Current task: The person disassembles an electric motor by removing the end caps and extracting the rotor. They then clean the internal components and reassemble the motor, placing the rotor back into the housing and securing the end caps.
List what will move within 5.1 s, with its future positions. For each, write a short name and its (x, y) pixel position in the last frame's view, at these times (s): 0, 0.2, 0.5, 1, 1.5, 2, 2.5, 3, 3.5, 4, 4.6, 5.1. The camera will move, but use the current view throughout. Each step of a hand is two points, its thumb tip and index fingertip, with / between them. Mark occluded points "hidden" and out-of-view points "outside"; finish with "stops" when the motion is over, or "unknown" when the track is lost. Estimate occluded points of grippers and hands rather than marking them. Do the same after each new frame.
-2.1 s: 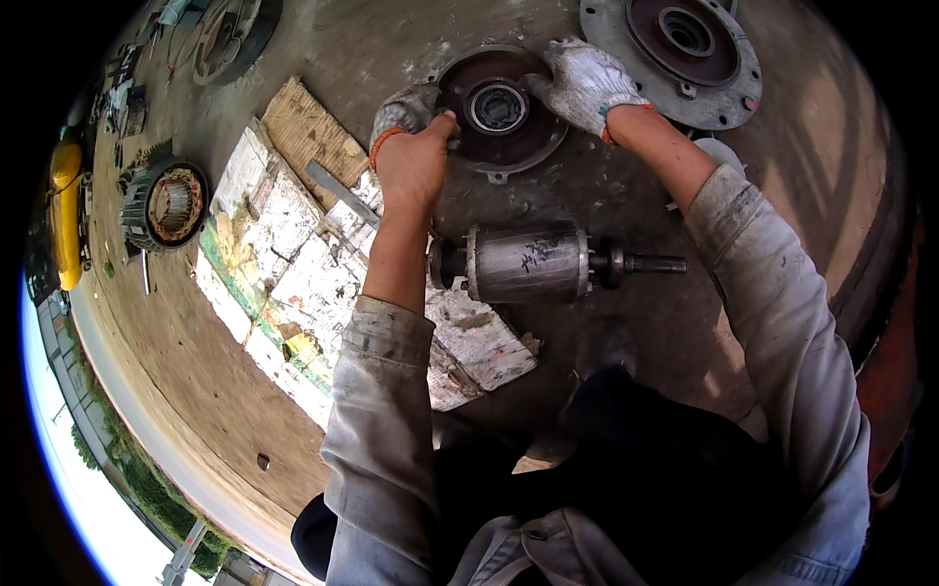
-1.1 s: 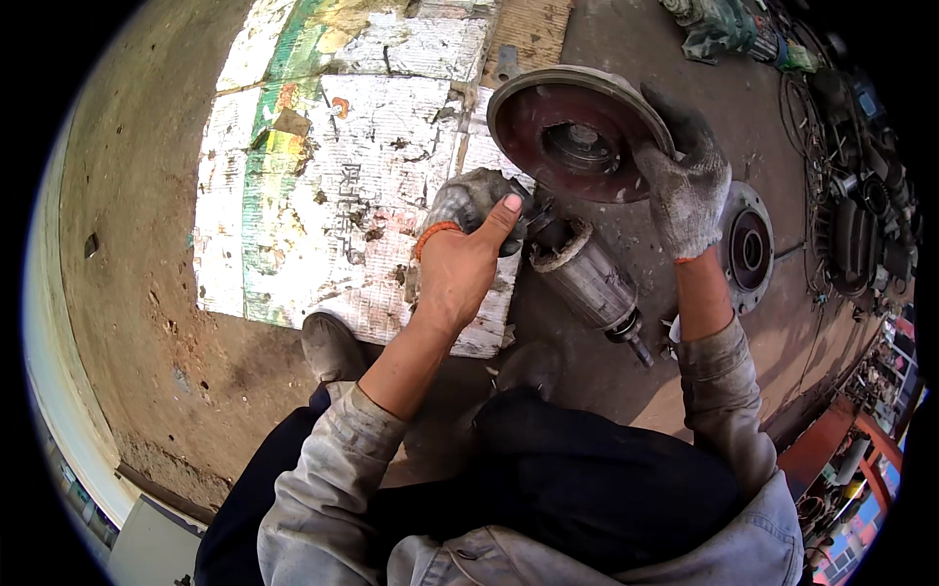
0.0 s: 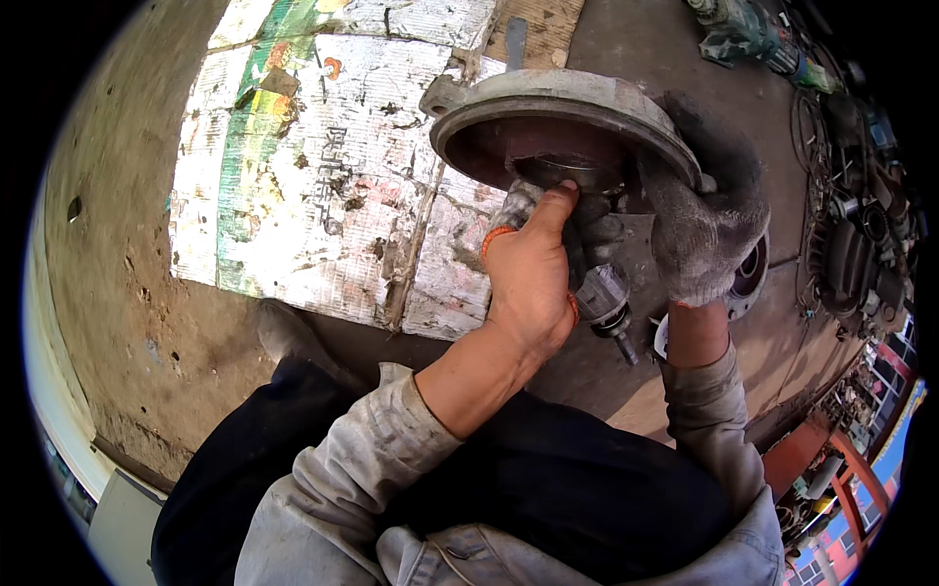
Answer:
round motor end cap with dark red interior and mounting lugs: (565, 135) (611, 111) (645, 111) (648, 136) (648, 136) (648, 136) (648, 136) (648, 136) (634, 134) (628, 132) hidden hidden
left hand: (565, 184)/(578, 184) (574, 253)/(581, 253) (568, 291)/(567, 283) (500, 216)/(492, 213) (493, 167)/(487, 188) (499, 172)/(491, 188) (501, 172)/(494, 183) (498, 172)/(487, 171) (496, 173)/(483, 168) (465, 163)/(455, 164) (686, 4)/(668, 19) outside
right hand: (649, 145)/(669, 105) (682, 126)/(699, 92) (690, 125)/(699, 111) (620, 160)/(626, 149) (517, 218)/(551, 202) (526, 212)/(545, 197) (532, 207)/(547, 198) (528, 211)/(553, 190) (677, 155)/(681, 154) (661, 153)/(660, 143) unknown

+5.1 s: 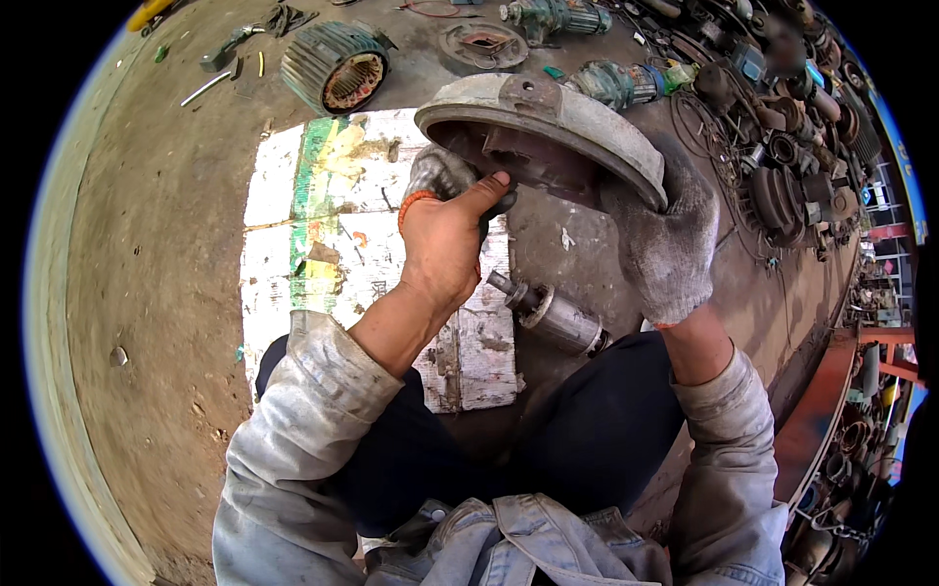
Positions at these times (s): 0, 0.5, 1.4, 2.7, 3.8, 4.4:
round motor end cap with dark red interior and mounting lugs: (540, 141) (535, 130) (501, 144) (488, 153) (492, 140) (501, 132)
left hand: (497, 172)/(497, 161) (517, 169)/(516, 164) (512, 169)/(519, 167) (495, 171)/(504, 168) (495, 167)/(496, 158) (483, 154)/(476, 170)
right hand: (607, 177)/(611, 131) (599, 156)/(600, 112) (557, 152)/(563, 113) (541, 158)/(540, 120) (554, 159)/(554, 112) (551, 151)/(559, 102)

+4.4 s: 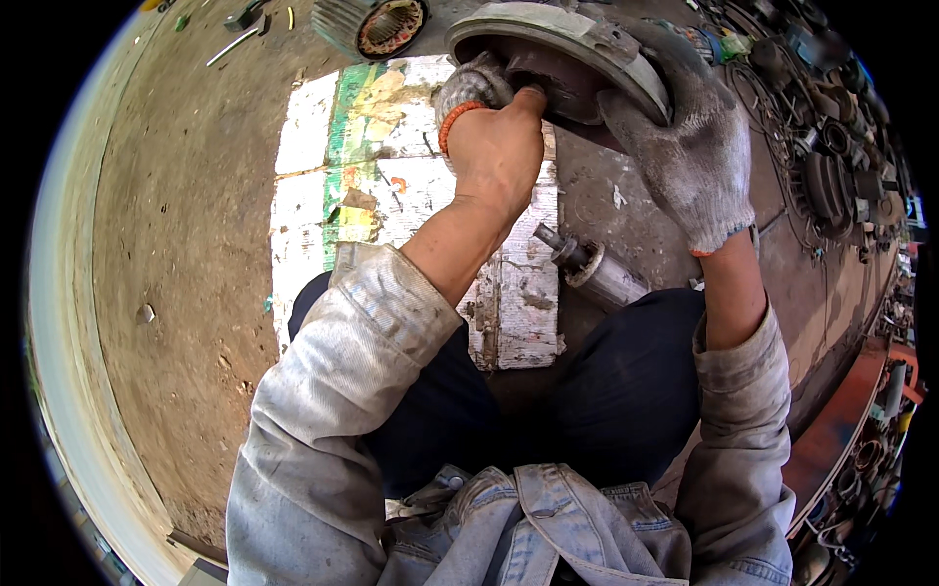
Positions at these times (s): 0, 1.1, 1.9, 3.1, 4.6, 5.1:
round motor end cap with dark red interior and mounting lugs: (558, 67) (520, 54) (516, 59) (646, 166) (642, 187) (642, 187)
left hand: (536, 93)/(528, 111) (541, 82)/(552, 78) (545, 95)/(548, 84) (551, 137)/(552, 141) (535, 105)/(534, 97) (506, 96)/(515, 108)
right hand: (615, 90)/(624, 39) (612, 80)/(633, 27) (604, 92)/(623, 39) (670, 158)/(661, 153) (519, 189)/(532, 162) (532, 254)/(537, 228)

